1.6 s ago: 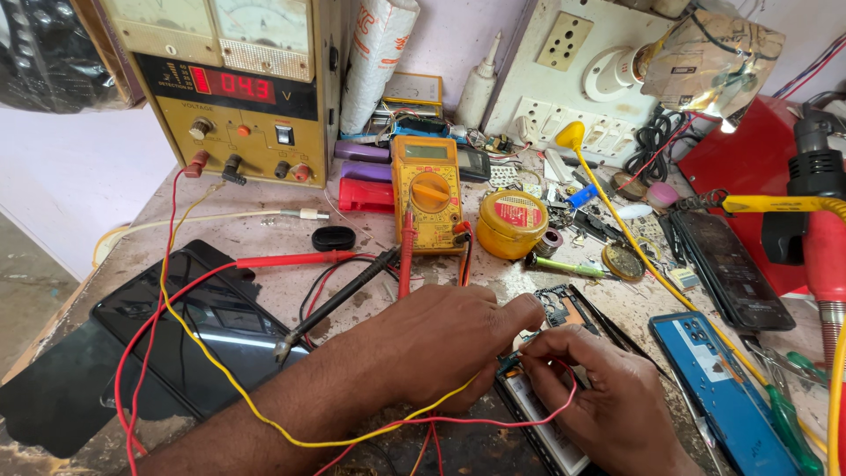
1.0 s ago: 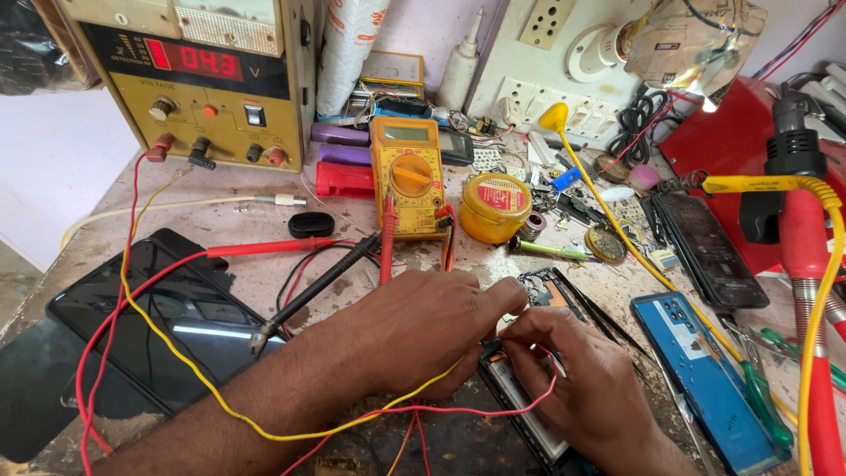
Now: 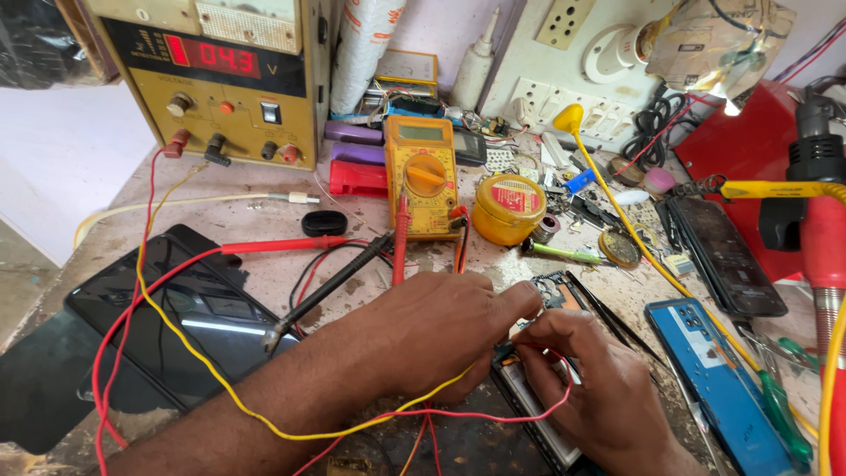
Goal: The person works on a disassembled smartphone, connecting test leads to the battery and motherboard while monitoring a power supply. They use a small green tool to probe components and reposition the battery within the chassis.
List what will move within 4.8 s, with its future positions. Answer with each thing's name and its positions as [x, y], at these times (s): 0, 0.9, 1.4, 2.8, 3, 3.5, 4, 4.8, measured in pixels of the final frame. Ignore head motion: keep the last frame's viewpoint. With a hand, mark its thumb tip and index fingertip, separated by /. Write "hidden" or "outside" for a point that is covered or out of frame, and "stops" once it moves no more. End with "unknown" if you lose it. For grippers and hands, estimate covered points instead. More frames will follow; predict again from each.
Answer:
yellow test lead wire: [235, 398] [173, 340] [159, 334] [161, 334] [162, 334] [169, 343] [172, 344] [157, 334]
thin red test lead wire: [104, 403] [118, 328] [120, 313] [120, 317] [121, 317] [118, 328] [120, 329] [122, 315]
right hand: [524, 357]/[541, 330] [522, 352]/[535, 331] [520, 350]/[533, 332] [517, 354]/[530, 335] [516, 354]/[529, 334] [526, 358]/[537, 351] stops

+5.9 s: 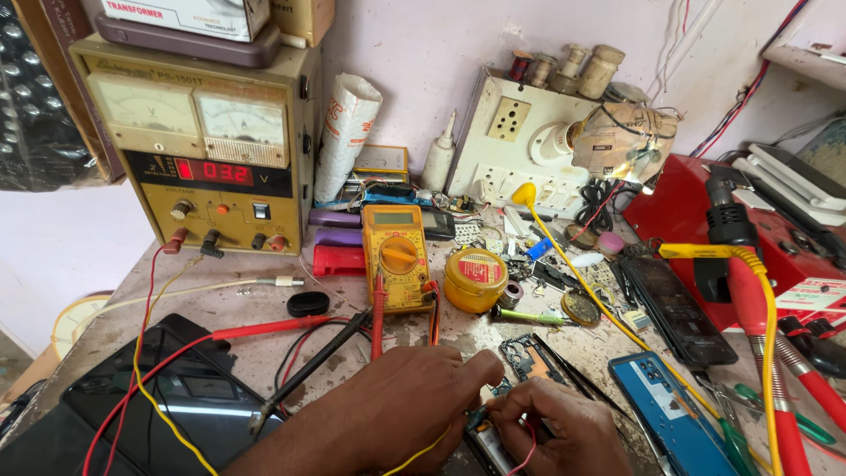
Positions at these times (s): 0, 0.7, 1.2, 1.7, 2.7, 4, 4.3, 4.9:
yellow test lead wire: [165, 420] [181, 426] [210, 457] [219, 457] [222, 464] [226, 468] stops
thin red test lead wire: [124, 407] [127, 419] [118, 433] [107, 439] [110, 443] [121, 436] stops
left hand: [455, 419]/[483, 379] [454, 415]/[488, 380] [473, 407]/[484, 401] [464, 414]/[489, 397] [472, 429]/[497, 400] [478, 426]/[500, 386] stops
right hand: [499, 416]/[508, 414] [504, 423]/[508, 411] [520, 436]/[502, 429] [520, 448]/[498, 433] [518, 453]/[499, 435] [522, 445]/[530, 438] [517, 448]/[526, 443] [511, 447]/[525, 442]

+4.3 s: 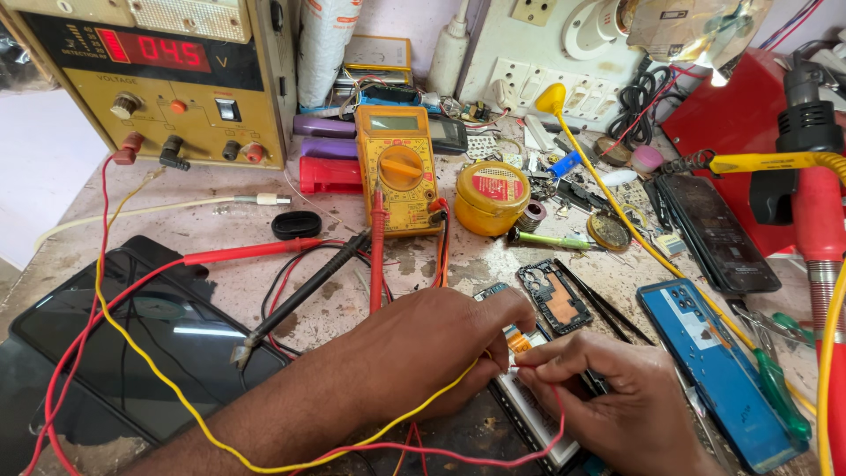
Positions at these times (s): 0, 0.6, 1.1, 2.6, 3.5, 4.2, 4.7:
yellow test lead wire: [196, 416] [196, 416] [196, 417] [194, 423] [123, 359] [176, 396] [184, 399]
thin red test lead wire: [70, 379] [68, 379] [68, 380] [61, 386] [79, 333] [67, 358] [69, 359]

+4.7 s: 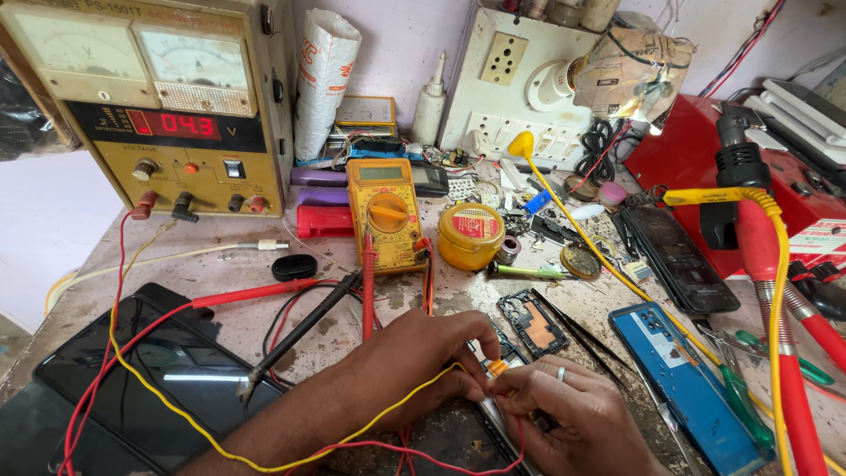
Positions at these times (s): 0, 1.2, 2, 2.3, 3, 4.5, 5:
yellow test lead wire: [196, 424] [155, 390] [187, 415] [188, 417] [187, 419] [187, 416] [144, 381]
thin red test lead wire: [95, 391] [101, 374] [95, 395] [93, 396] [93, 397] [98, 396] [108, 374]
right hand: [502, 408]/[520, 410] [507, 403]/[523, 406] [507, 408]/[519, 406] [504, 406]/[520, 407] [504, 409]/[521, 410] [503, 405]/[521, 409] [507, 403]/[514, 390]

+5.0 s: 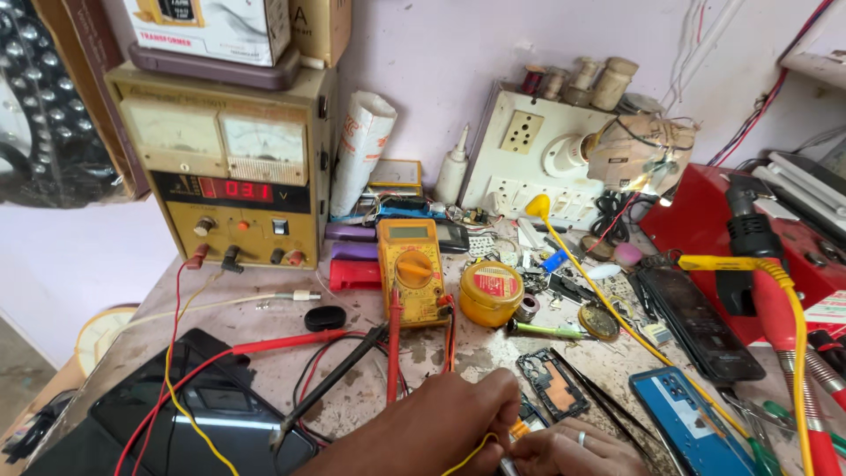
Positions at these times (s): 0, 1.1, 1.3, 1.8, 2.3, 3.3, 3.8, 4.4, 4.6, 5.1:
yellow test lead wire: [196, 426] [210, 449] [213, 448] [215, 448] [214, 452] [220, 460] [220, 460] [218, 462] [224, 465] outside
thin red test lead wire: [153, 418] [148, 428] [152, 428] [153, 430] [149, 433] [151, 440] [152, 441] [147, 442] [147, 443] [138, 461]
right hand: [527, 465]/[533, 452] [525, 465]/[537, 470] [523, 463]/[540, 470] [523, 467]/[543, 472] [527, 466]/[546, 470] [527, 468]/[545, 469] [529, 472]/[543, 467] [521, 470]/[545, 475] stops

